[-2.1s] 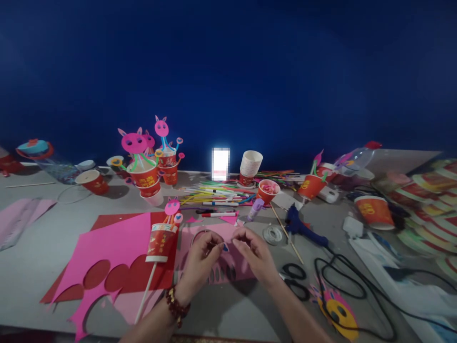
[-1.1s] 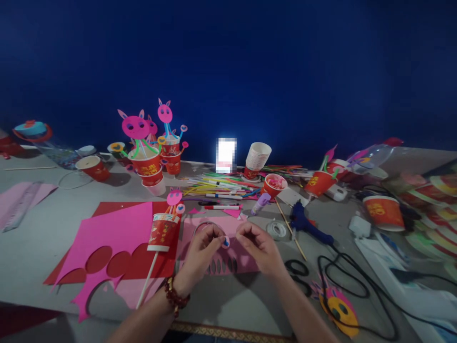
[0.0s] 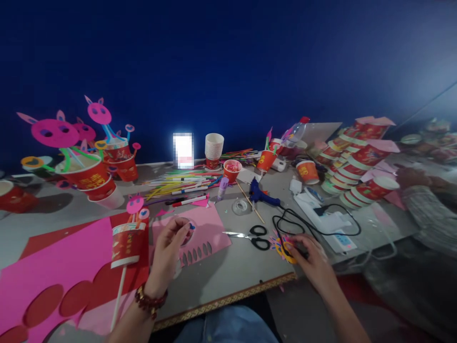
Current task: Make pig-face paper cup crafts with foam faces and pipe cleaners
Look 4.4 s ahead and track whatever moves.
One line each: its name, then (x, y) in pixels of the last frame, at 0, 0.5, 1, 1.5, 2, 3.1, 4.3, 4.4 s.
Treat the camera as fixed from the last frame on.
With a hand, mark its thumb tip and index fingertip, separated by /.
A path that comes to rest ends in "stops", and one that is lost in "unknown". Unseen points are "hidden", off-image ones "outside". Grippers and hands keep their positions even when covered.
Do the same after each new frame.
small pink disc with blue heart: (191, 226) (196, 229) (198, 234) (198, 234) (195, 227) (198, 231) (166, 254) (166, 254)
red paper cup puppet with pink pig face and stick: (128, 244) (128, 244) (128, 244) (128, 244) (128, 244) (133, 245) (196, 264) (195, 267)
left hand: (190, 224)/(190, 227) (196, 226)/(194, 230) (196, 229)/(194, 233) (197, 235)/(194, 233) (193, 226)/(193, 227) (130, 240)/(117, 229) (202, 273)/(178, 238) (203, 274)/(178, 238)
right hand: (289, 244)/(290, 243) (284, 235)/(284, 237) (210, 233)/(202, 230) (202, 229)/(198, 232) (199, 226)/(202, 232) (202, 230)/(207, 236) (170, 250)/(175, 254) (171, 249)/(177, 254)

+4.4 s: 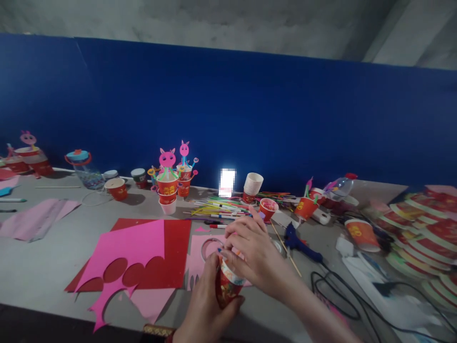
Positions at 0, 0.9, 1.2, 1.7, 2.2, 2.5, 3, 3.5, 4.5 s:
small pink disc with blue heart: (219, 251) (222, 256) (232, 258) (234, 259) (231, 257) (231, 255) (230, 254) (229, 253) (208, 234)
red paper cup puppet with pink pig face and stick: (228, 284) (231, 293) (232, 295) (233, 305) (228, 301) (231, 299) (229, 296) (227, 295) (222, 268)
left hand: (233, 296)/(218, 251) (234, 308)/(226, 259) (227, 316)/(229, 261) (230, 333)/(238, 268) (230, 328)/(228, 262) (233, 327)/(232, 262) (234, 320)/(230, 261) (228, 316)/(221, 259) (222, 275)/(210, 245)
right hand: (224, 248)/(226, 254) (220, 256)/(225, 247) (230, 267)/(234, 260) (233, 270)/(240, 265) (230, 259)/(225, 244) (230, 269)/(237, 259) (226, 261)/(231, 256) (233, 253)/(230, 249) (243, 252)/(249, 260)

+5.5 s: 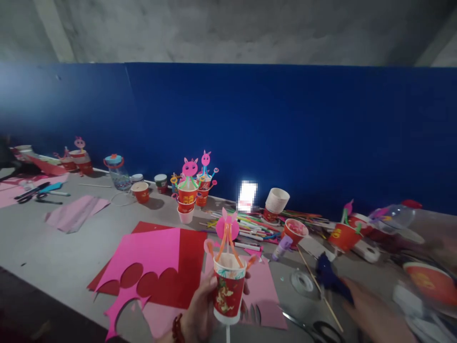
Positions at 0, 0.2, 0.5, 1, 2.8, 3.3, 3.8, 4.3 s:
small pink disc with blue heart: (253, 259) (253, 263) (250, 269) (251, 259) (248, 254) hidden hidden hidden
red paper cup puppet with pink pig face and stick: (228, 291) (226, 293) (221, 296) (225, 287) (226, 284) (238, 298) (242, 306) (241, 307)
blue hot glue gun: (331, 277) (329, 276) (337, 277) (364, 279) hidden (282, 288) (267, 279) (263, 286)
left hand: (218, 277)/(239, 276) (213, 276)/(240, 266) (209, 276)/(237, 260) (216, 268)/(235, 268) (219, 265)/(236, 269) (230, 288)/(237, 262) (233, 299)/(241, 265) (234, 298)/(241, 264)

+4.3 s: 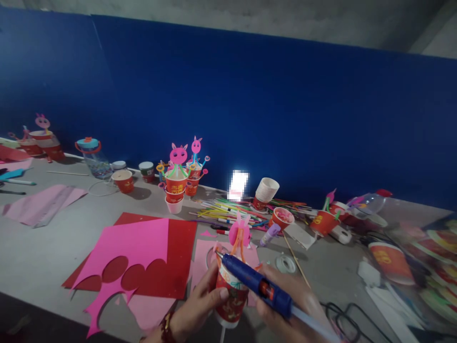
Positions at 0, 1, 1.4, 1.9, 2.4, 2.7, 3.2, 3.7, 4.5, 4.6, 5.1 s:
small pink disc with blue heart: hidden hidden (251, 260) (243, 247) (234, 236) (225, 211) (231, 205) (227, 211) (222, 216) hidden hidden
red paper cup puppet with pink pig face and stick: (231, 296) (231, 297) (225, 289) (218, 275) (214, 267) (233, 246) (247, 236) (242, 244) (241, 243) (240, 245) (244, 247)
blue hot glue gun: (256, 283) (255, 289) (333, 281) (321, 268) (310, 249) (315, 254) stops
left hand: (225, 289)/(232, 254) (225, 288)/(230, 252) (214, 277)/(224, 258) (210, 262)/(225, 258) (207, 256)/(222, 257) (225, 251)/(217, 228) (242, 247)/(234, 224) (241, 213)/(245, 207) (223, 195)/(231, 202) (245, 212)/(254, 214) (256, 219)/(261, 224)
right hand: (255, 294)/(260, 303) (258, 301)/(258, 298) (306, 280)/(295, 280) (329, 277)/(324, 265) (311, 256)/(304, 245) (238, 272)/(241, 239) (252, 253)/(245, 231) (250, 260)/(246, 233) (247, 261)/(243, 234) (245, 262)/(241, 234) (243, 262)/(240, 234)

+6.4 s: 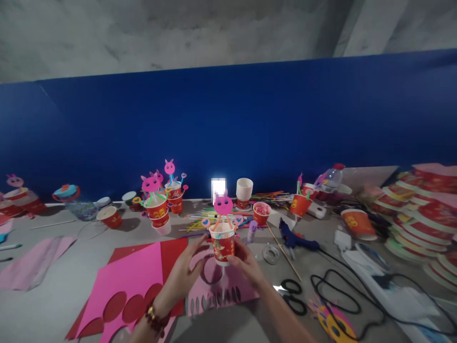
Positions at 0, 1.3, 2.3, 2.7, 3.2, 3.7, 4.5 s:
small pink disc with blue heart: (206, 222) hidden (188, 241) (207, 219) (205, 223) (200, 231) (203, 234)
red paper cup puppet with pink pig face and stick: (223, 244) (213, 260) (211, 257) (223, 240) (223, 249) (222, 253) (227, 255)
right hand: (228, 256)/(223, 241) (225, 237)/(226, 240) (216, 266)/(215, 247) (227, 245)/(227, 236) (226, 252)/(226, 239) (224, 258)/(224, 243) (221, 256)/(222, 245)

